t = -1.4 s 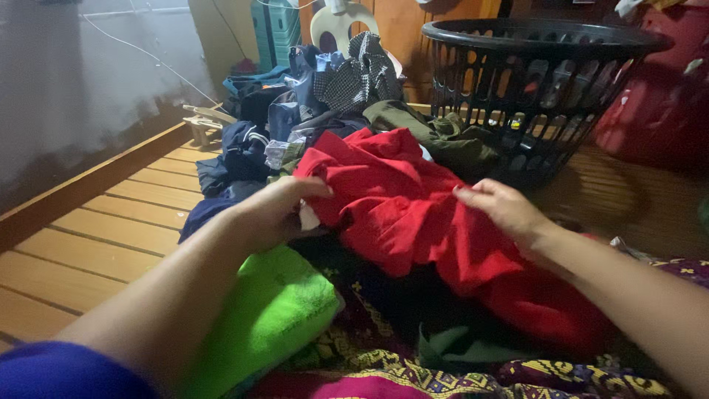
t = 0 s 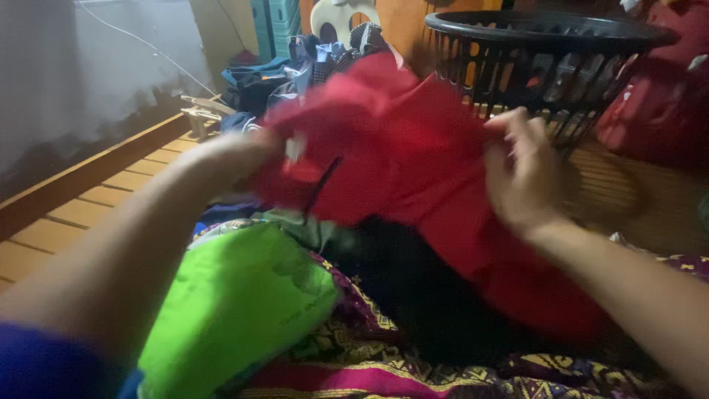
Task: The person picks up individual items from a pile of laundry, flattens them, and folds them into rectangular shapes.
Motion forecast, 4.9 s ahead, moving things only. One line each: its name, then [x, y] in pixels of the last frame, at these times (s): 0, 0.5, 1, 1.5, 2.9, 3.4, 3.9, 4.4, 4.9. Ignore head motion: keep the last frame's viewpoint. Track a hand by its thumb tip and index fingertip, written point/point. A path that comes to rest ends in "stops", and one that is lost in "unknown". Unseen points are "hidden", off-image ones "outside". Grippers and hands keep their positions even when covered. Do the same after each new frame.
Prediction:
red polo shirt: [415, 172] [406, 215] [417, 222] [425, 220] stops
left hand: [286, 131]/[295, 131] [253, 176]/[256, 144] [388, 174]/[388, 185] [421, 236]/[396, 237] [420, 209]/[390, 195] [416, 214]/[384, 194] [420, 210]/[412, 216] [415, 214]/[410, 222] [404, 232]/[377, 238]
right hand: [481, 145]/[476, 136] [453, 211]/[460, 167] [448, 225]/[455, 186] [447, 206]/[450, 198] [433, 205]/[425, 210] [434, 206]/[427, 214] [425, 224]/[426, 221] [433, 218]/[424, 219] [452, 212]/[449, 221]

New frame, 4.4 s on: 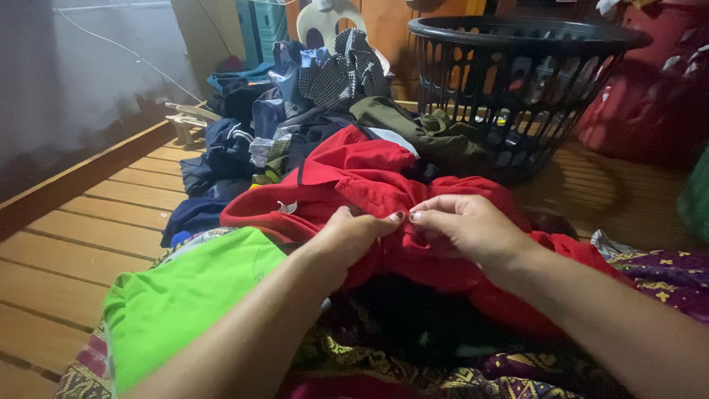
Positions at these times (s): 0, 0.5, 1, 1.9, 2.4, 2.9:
left hand: [400, 213]/[397, 222] [389, 232]/[364, 239] [376, 221]/[369, 232] [379, 200]/[379, 190] [382, 215]/[348, 187] [385, 213]/[357, 193]
right hand: [418, 217]/[410, 219] [437, 211]/[434, 220] [383, 208]/[384, 198] [394, 203]/[391, 211] [394, 203]/[390, 216] [398, 208]/[393, 215]

